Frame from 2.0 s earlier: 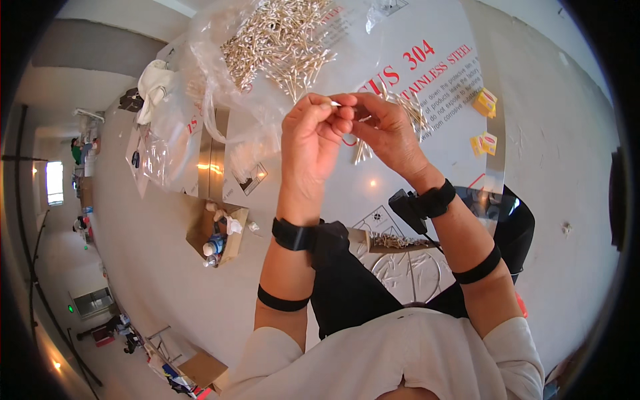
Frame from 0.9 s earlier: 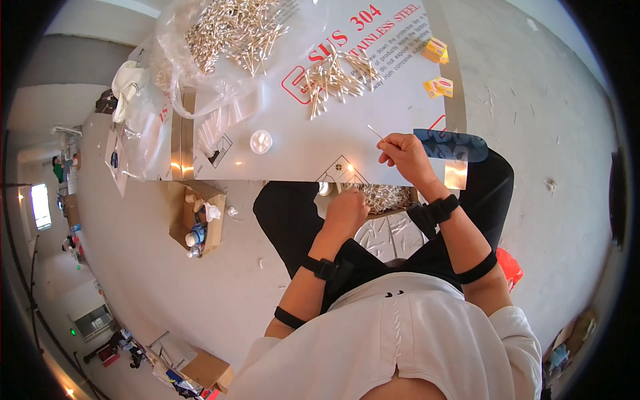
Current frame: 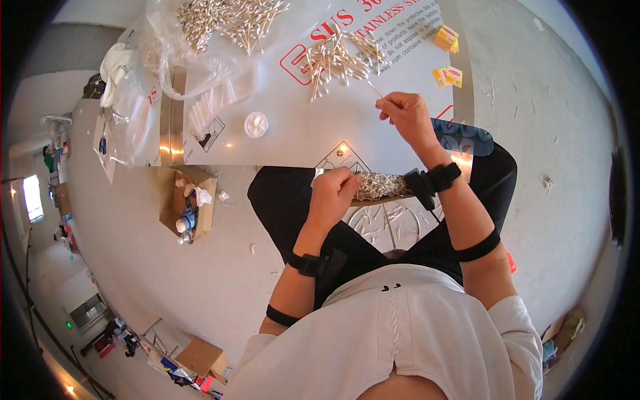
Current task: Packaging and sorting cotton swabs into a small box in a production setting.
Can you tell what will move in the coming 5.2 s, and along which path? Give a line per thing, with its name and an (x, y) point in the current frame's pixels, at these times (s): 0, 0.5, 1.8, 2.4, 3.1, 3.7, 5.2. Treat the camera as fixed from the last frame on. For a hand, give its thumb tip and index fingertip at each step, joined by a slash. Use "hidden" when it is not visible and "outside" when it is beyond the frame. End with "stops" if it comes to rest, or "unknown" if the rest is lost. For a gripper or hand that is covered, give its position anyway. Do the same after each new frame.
cotton swab: (376, 90) (361, 60) hidden hidden hidden hidden hidden
small cardboard box of cotton swabs: (378, 187) (380, 190) (378, 194) (379, 206) (368, 189) hidden hidden
left hand: (350, 189)/(351, 184) (360, 192)/(361, 181) (359, 200)/(362, 186) (361, 200)/(358, 185) (281, 138)/(249, 110) (277, 137)/(255, 118) (266, 391)/(264, 392)
right hand: (380, 103)/(382, 112) (373, 68)/(374, 64) (391, 175)/(387, 171) (404, 194)/(401, 190) (392, 170)/(388, 162) (397, 52)/(398, 44) (390, 25)/(397, 12)

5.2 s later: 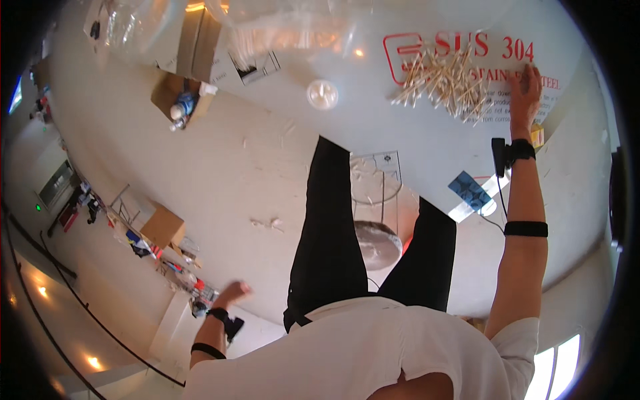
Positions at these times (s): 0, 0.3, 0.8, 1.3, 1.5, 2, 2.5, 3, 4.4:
left hand: (251, 295)/(248, 294) (243, 114)/(242, 105) (261, 60)/(237, 66) (261, 64)/(235, 67) (260, 64)/(234, 67) (261, 64)/(235, 67) (260, 60)/(235, 66) stops
right hand: (512, 70)/(527, 63) (518, 72)/(530, 68) (520, 75)/(539, 73) outside outside outside outside (445, 1)/(456, 0) outside/(444, 1)

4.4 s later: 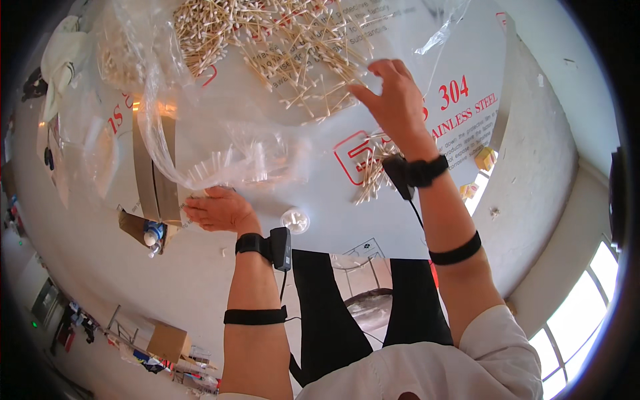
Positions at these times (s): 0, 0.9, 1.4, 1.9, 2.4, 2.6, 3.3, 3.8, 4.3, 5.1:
small bunch of cotton swabs: hidden hidden (377, 80) (360, 83) (407, 122) hidden hidden hidden hidden hidden
small bunch of cotton swabs: hidden hidden hidden hidden hidden hidden (314, 40) (416, 63) (437, 151) hidden
right hand: (362, 82)/(373, 78) (353, 93)/(374, 72) (376, 86)/(383, 86) (354, 91)/(359, 82) (412, 131)/(420, 109) (358, 60)/(379, 28) (309, 48)/(323, 24) (422, 77)/(427, 76) (438, 159)/(442, 160) (460, 149)/(459, 151)

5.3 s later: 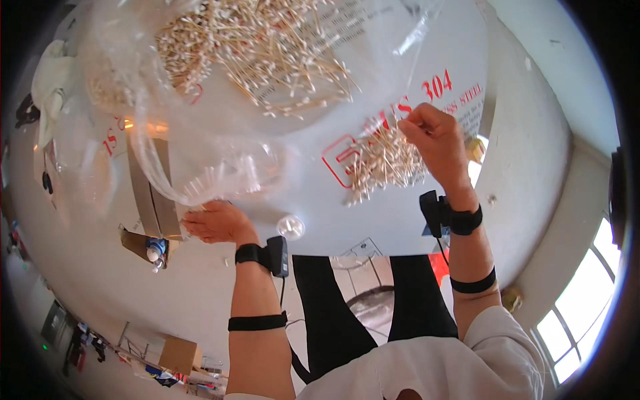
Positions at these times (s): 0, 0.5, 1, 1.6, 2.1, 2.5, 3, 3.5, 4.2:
large clear plastic bag of cotton swabs: (210, 58) (210, 58) (191, 42) (180, 25) (210, 8) (181, 33) (212, 17) (207, 26) (179, 19)
left hand: (203, 204)/(184, 217) (210, 211)/(189, 220) (210, 204)/(189, 222) (219, 199)/(193, 215) (223, 188)/(201, 204) unknown
right hand: (404, 123)/(411, 129) outside outside outside outside outside outside unknown

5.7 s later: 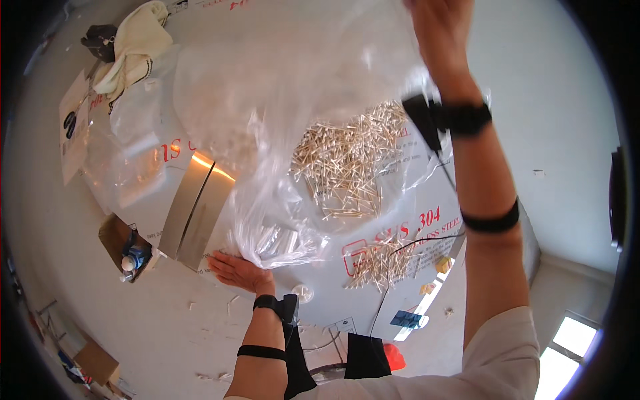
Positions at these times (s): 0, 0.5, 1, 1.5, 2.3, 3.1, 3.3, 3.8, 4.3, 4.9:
large clear plastic bag of cotton swabs: (305, 110) (307, 121) (307, 121) (307, 121) (307, 121) (315, 134) (303, 142) stops
right hand: outside (336, 36)/(344, 21) (343, 60)/(357, 33) (339, 138)/(345, 108) (355, 155)/(360, 118) (266, 195)/(278, 141) (354, 146)/(361, 119) (361, 140)/(387, 101) (398, 133)/(409, 113) (404, 187)/(409, 169)

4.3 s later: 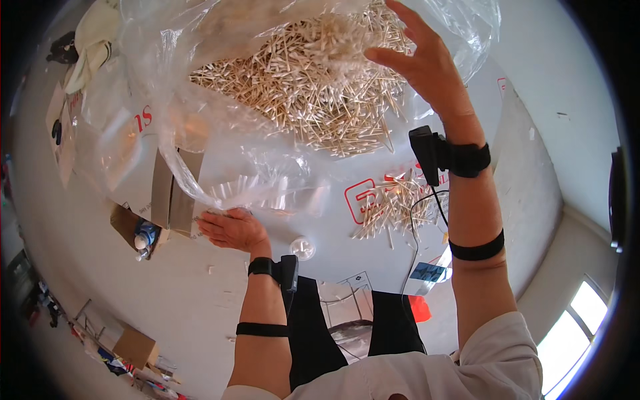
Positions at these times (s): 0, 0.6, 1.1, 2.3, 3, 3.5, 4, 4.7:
cotton swab: hidden hidden (364, 66) (408, 109) hidden hidden hidden hidden
cotton swab: hidden hidden hidden hidden (368, 79) hidden hidden (389, 282)
left hand: (228, 210)/(202, 214) (223, 213)/(196, 215) (237, 198)/(224, 183) (253, 204)/(231, 182) unknown
right hand: (388, 36)/(398, 10) (413, 112)/(418, 91) (361, 67)/(359, 62) (428, 120)/(426, 129) (366, 85)/(367, 81) (362, 47)/(368, 51) (437, 90)/(431, 112) (409, 263)/(402, 273)

